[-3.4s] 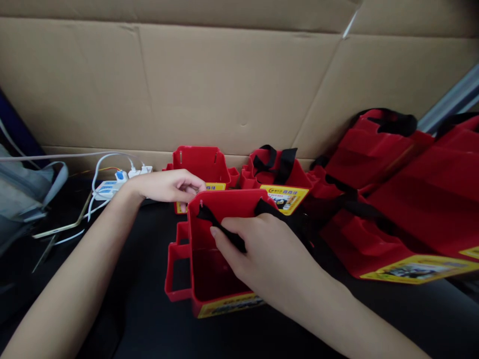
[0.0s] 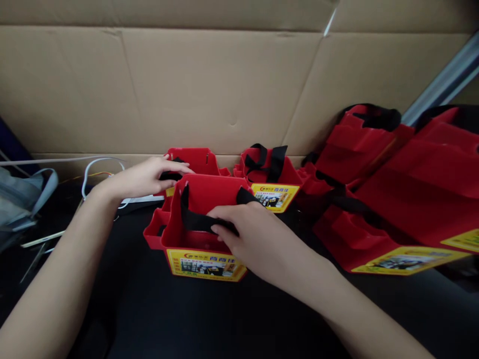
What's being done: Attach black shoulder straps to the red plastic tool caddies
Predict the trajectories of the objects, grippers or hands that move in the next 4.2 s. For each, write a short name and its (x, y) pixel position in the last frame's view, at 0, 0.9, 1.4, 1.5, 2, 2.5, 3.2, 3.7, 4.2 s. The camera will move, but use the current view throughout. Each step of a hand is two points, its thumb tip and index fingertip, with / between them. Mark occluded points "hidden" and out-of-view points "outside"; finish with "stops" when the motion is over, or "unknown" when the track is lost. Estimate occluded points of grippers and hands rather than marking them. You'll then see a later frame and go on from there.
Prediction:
red plastic tool caddy with yellow label: (210, 229) (214, 239) (214, 239) (212, 236) (213, 232) (210, 237) (210, 239) stops
black shoulder strap with metal rings: (201, 221) (207, 211) (201, 220) (199, 212) (204, 211) (202, 215) (221, 204) (217, 203) (224, 201)
left hand: (179, 181)/(194, 176) (165, 187)/(187, 183) (167, 169)/(171, 170) (161, 163)/(166, 160) (180, 183)/(184, 185) (177, 188)/(187, 187) (202, 210)/(203, 215) (194, 203)/(191, 204) (202, 194)/(207, 200)
right hand: (220, 224)/(213, 229) (226, 218)/(218, 219) (218, 224)/(208, 216) (219, 225)/(206, 213) (230, 211)/(218, 215) (224, 206)/(223, 211) (248, 184)/(235, 181) (248, 192)/(239, 200) (242, 183)/(227, 179)

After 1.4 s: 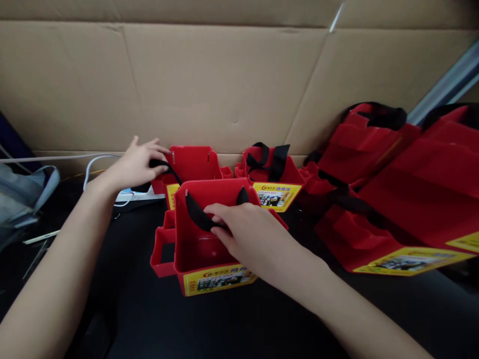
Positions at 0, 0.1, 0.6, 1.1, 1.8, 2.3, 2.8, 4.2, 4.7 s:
red plastic tool caddy with yellow label: (215, 237) (213, 234) (215, 231) (212, 235) (214, 237) (213, 237) (213, 237) (209, 249) (204, 254)
black shoulder strap with metal rings: (202, 218) (201, 210) (206, 210) (203, 213) (223, 202) (219, 202) (226, 200) (202, 204) (205, 208)
left hand: (168, 167)/(172, 168) (162, 161)/(168, 158) (181, 181)/(186, 183) (178, 186)/(188, 185) (204, 208)/(205, 213) (196, 201)/(193, 202) (204, 192)/(209, 199) (166, 163)/(165, 161) (169, 158)/(166, 156)
right hand: (220, 222)/(209, 214) (221, 223)/(208, 211) (232, 210)/(220, 214) (226, 204)/(224, 209) (250, 183)/(238, 179) (250, 191)/(241, 198) (244, 182)/(229, 178) (227, 200)/(205, 186) (230, 206)/(209, 191)

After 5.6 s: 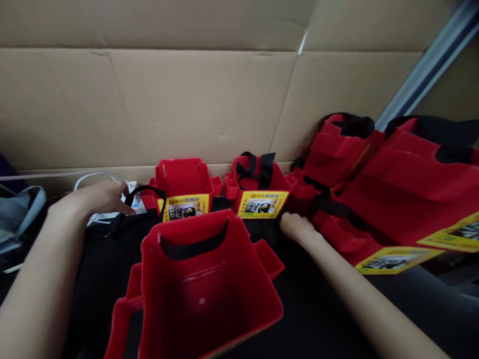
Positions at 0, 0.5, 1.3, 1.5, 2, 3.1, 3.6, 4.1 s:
black shoulder strap with metal rings: (193, 249) (194, 249) (215, 189) (218, 195) (202, 182) (194, 166) (202, 159) (206, 160)
left hand: (132, 207)/(129, 197) (122, 178)/(130, 179) (189, 200)/(192, 209) (196, 207)/(199, 218) (184, 162)/(190, 167) (192, 138)/(192, 147) (191, 114)/(182, 119) (191, 141)/(192, 145)
right hand: (277, 222)/(283, 218) (269, 236)/(267, 228) (206, 151)/(198, 170) (193, 174)/(195, 178) (203, 190)/(195, 174) (192, 189)/(200, 151) (211, 170)/(207, 169) (217, 192)/(207, 182)

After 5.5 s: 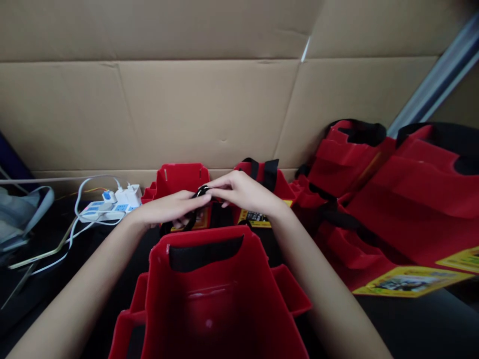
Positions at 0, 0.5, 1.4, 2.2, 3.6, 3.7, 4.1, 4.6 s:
black shoulder strap with metal rings: (198, 207) (198, 192) (197, 194) (201, 195) (198, 200) (198, 200) (204, 200) (211, 199)
left hand: (212, 199)/(212, 210) (203, 181)/(200, 195) (203, 185)/(206, 199) (203, 191)/(213, 176) (209, 188)/(205, 177) (208, 187)/(204, 178) (205, 181)/(204, 177) (204, 182)/(198, 181)
right hand: (209, 192)/(197, 194) (209, 181)/(200, 180) (223, 173)/(208, 173) (217, 175)/(213, 178) (214, 178)/(208, 180) (216, 176)/(209, 177) (219, 172)/(211, 169) (215, 180)/(205, 179)

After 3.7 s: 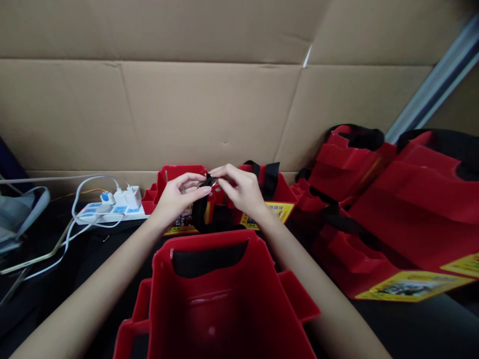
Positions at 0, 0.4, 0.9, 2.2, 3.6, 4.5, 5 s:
black shoulder strap with metal rings: (201, 202) (207, 202) (214, 201) (205, 198) (209, 186) (217, 194) (204, 202)
left hand: (211, 189)/(207, 179) (209, 183)/(207, 178) (207, 184)/(201, 183) (207, 185)/(203, 185) (205, 185)/(201, 192) (208, 193)/(206, 194) (205, 207)/(205, 198)
right hand: (219, 178)/(212, 179) (222, 174)/(215, 170) (218, 182)/(208, 181) (208, 180)/(206, 178) (232, 169)/(235, 161) (232, 162)/(216, 168) (210, 198)/(209, 202)

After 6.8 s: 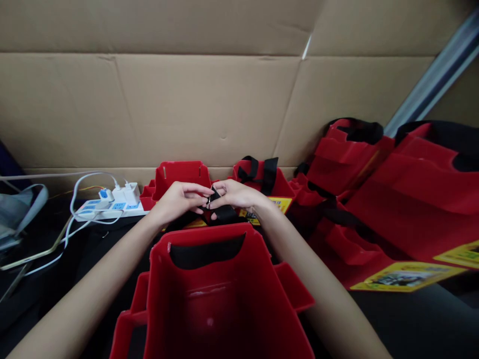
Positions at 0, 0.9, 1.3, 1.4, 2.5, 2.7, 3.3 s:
black shoulder strap with metal rings: (215, 204) (210, 191) (202, 185) (202, 185) (204, 188) (199, 189) (202, 194)
left hand: (209, 199)/(214, 193) (197, 192)/(198, 190) (192, 185)/(189, 177) (194, 184)/(190, 176) (200, 188)/(195, 197) (192, 188)/(188, 194) (200, 195)/(202, 189)
right hand: (208, 207)/(210, 199) (201, 204)/(200, 189) (206, 195)/(206, 186) (205, 196)/(206, 185) (206, 197)/(198, 182) (207, 196)/(201, 183) (207, 202)/(192, 185)

